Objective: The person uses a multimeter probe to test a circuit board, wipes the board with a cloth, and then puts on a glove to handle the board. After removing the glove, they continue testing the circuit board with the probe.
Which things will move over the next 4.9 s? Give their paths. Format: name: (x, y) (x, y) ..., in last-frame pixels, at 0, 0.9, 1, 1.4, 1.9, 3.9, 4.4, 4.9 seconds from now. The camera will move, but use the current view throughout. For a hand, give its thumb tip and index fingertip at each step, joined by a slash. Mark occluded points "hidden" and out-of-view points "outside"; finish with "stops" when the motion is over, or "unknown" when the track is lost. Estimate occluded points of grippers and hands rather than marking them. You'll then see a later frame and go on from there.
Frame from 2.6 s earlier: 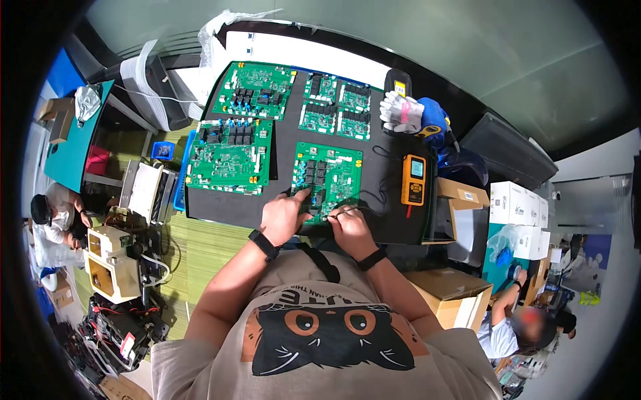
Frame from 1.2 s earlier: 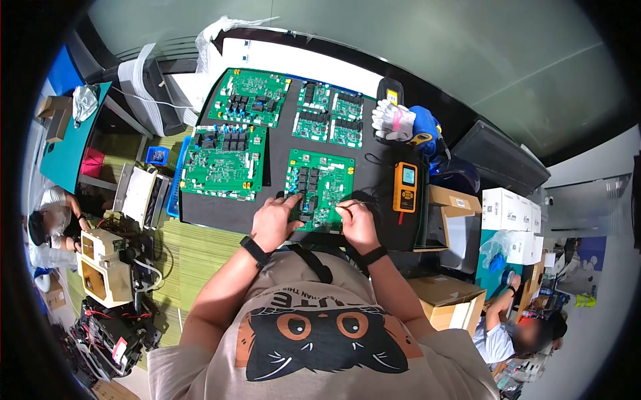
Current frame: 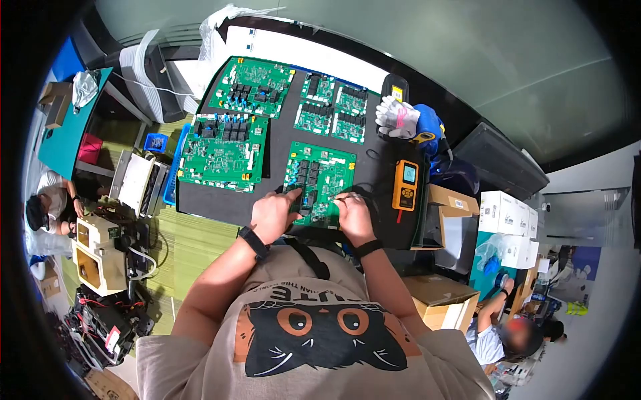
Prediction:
thin black probe tool: (344, 198) (357, 196) (356, 196) (353, 193) (340, 204) (343, 212) (349, 212) (343, 219)
right hand: (338, 201)/(337, 201) (345, 200)/(346, 195) (345, 200)/(345, 196) (343, 199)/(344, 195) (334, 207)/(334, 204) (336, 218)/(339, 215) (340, 219)/(340, 214) (337, 223)/(337, 220)

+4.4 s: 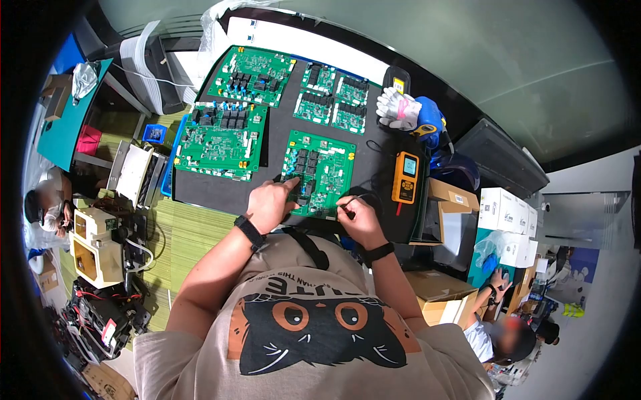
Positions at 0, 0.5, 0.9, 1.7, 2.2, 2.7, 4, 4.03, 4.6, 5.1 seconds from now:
thin black probe tool: (348, 202) (341, 210) (341, 211) (336, 206) stops
right hand: (339, 210)/(339, 205) (335, 213)/(336, 210) stops

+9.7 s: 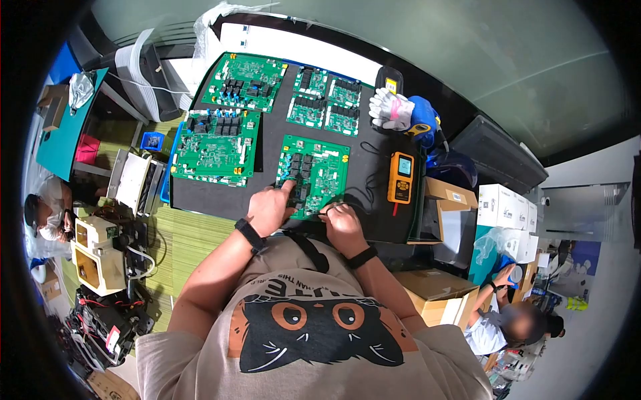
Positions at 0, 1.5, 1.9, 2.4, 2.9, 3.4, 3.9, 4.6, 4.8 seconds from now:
thin black probe tool: (329, 211) (354, 200) (346, 194) (344, 192) stops
right hand: (325, 217)/(325, 214) (347, 205)/(347, 201) (342, 199)/(341, 194) (340, 197)/(340, 195) stops

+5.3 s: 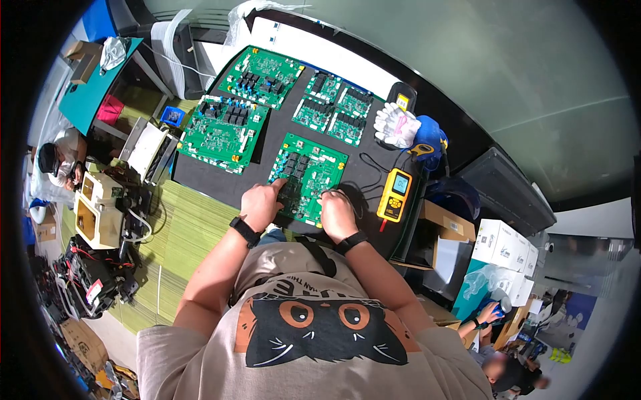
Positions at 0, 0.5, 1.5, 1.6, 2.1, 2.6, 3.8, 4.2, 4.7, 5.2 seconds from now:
thin black probe tool: (325, 196) (327, 197) (342, 209) (342, 208) (344, 210) (337, 211) (321, 208) (327, 201) (337, 207) (335, 206)
left hand: (278, 207)/(282, 181) (278, 207)/(282, 181) (278, 207)/(282, 181) (278, 207)/(281, 181) (274, 213)/(273, 188) (266, 225)/(256, 228) (263, 216)/(256, 217) (259, 212)/(252, 206) (261, 211)/(257, 205) (258, 203)/(257, 204)
right hand: (323, 203)/(324, 202) (323, 203)/(325, 205) (333, 213)/(335, 210) (333, 213)/(335, 210) (336, 215)/(338, 208) (330, 215)/(332, 212) (312, 215)/(315, 210) (317, 207)/(320, 204) (327, 211)/(329, 209) (325, 212)/(327, 210)

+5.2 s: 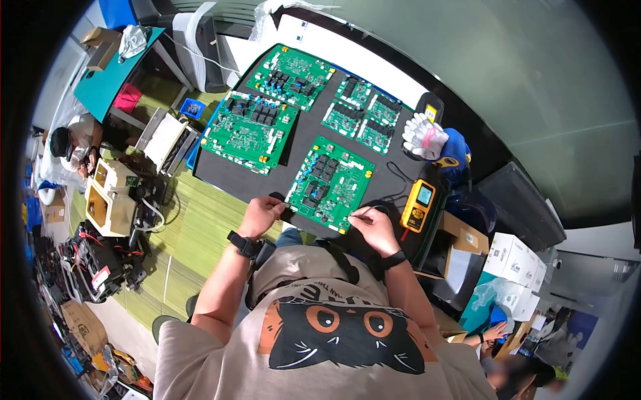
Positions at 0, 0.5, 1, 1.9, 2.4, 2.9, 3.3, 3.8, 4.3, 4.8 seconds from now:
thin black probe tool: (361, 214) (358, 211) (351, 211) (340, 204) stops
left hand: (283, 205)/(282, 206) (284, 203)/(279, 205) (278, 203)/(273, 204) (269, 191)/(264, 195) (270, 191)/(264, 195) (264, 198)/(258, 200) (265, 196)/(258, 199) (265, 196)/(258, 198) (279, 211)/(275, 192) (284, 208)/(280, 193)
right hand: (351, 220)/(352, 217) (348, 216)/(349, 214) (341, 215)/(343, 210) (331, 208)/(333, 203) (333, 206)/(335, 202) (334, 204)/(336, 201) (336, 206)/(336, 206) stops

